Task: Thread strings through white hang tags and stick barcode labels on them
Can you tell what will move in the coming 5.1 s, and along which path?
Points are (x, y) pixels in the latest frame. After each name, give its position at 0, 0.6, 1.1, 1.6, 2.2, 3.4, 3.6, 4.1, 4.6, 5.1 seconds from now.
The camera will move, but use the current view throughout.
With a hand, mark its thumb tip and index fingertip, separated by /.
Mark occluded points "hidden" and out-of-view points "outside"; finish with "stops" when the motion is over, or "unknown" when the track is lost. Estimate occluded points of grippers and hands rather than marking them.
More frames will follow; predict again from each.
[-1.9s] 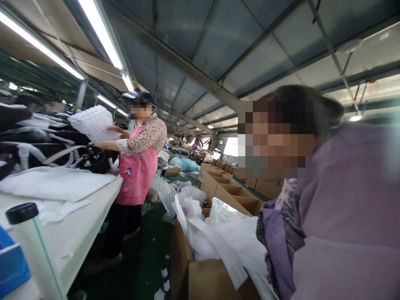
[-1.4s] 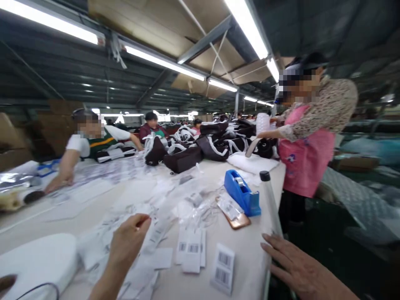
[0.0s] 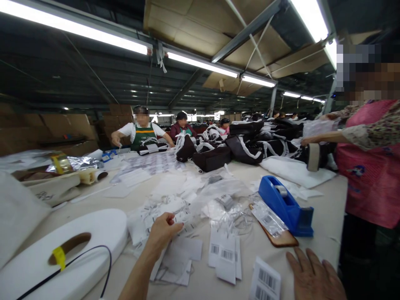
white hang tag with string: hidden (181, 235) (164, 247) (157, 256) (148, 242) (158, 239) (154, 239) (154, 233) (153, 231) (167, 236)
left hand: (183, 222)/(177, 218) (167, 206)/(165, 204) (142, 195)/(145, 190) (156, 196)/(157, 189) (151, 193)/(147, 191) (156, 194)/(159, 195) (162, 196)/(161, 197) (154, 193)/(157, 192) (151, 194)/(150, 192) (160, 201)/(159, 197)

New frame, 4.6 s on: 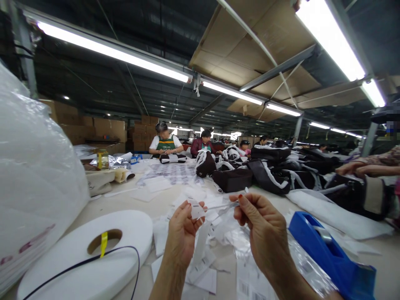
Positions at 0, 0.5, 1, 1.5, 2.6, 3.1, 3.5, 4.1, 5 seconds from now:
white hang tag with string: (201, 243) (225, 253) (239, 259) (229, 256) (229, 279) (235, 274) (243, 269) outside outside
left hand: (194, 205)/(192, 203) (198, 214)/(193, 209) (240, 246)/(235, 221) (238, 236)/(241, 238) (240, 240)/(246, 241) (243, 247)/(242, 239) (255, 263)/(255, 252) outside/(235, 291) outside/(197, 272)
right hand: (239, 197)/(238, 201) (238, 184)/(237, 189) (241, 183)/(239, 189) (241, 184)/(239, 189) (242, 182)/(241, 189) (245, 179)/(244, 185) (261, 176)/(261, 180) (238, 192)/(237, 195) (214, 284)/(208, 283)

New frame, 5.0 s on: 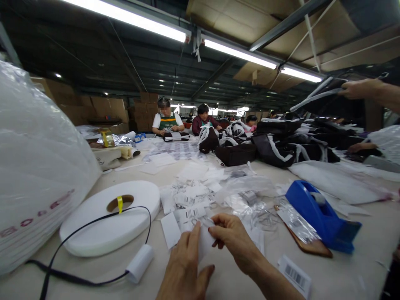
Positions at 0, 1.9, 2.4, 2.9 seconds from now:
white hang tag with string: (205, 242) hidden hidden (205, 298)
right hand: (211, 231)/(207, 230) (230, 203)/(238, 208) (227, 202)/(234, 207) (221, 207)/(219, 209)

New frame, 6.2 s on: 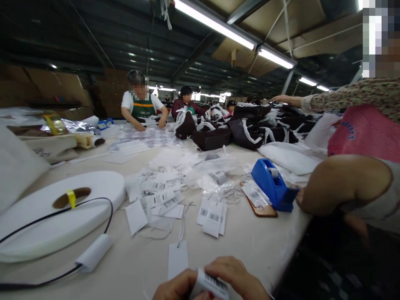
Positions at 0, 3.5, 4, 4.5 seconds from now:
single barcode sticker: hidden outside (206, 299) (199, 286)

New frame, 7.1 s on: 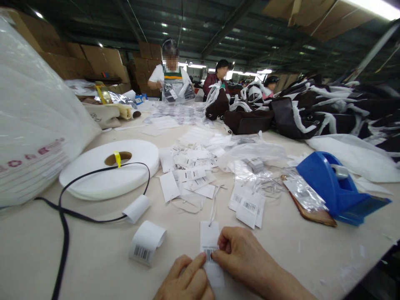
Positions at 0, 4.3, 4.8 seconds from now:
single barcode sticker: (211, 255) (244, 212) (244, 212)
left hand: (206, 289)/(209, 289) (162, 202)/(176, 189) (182, 191)/(183, 194)

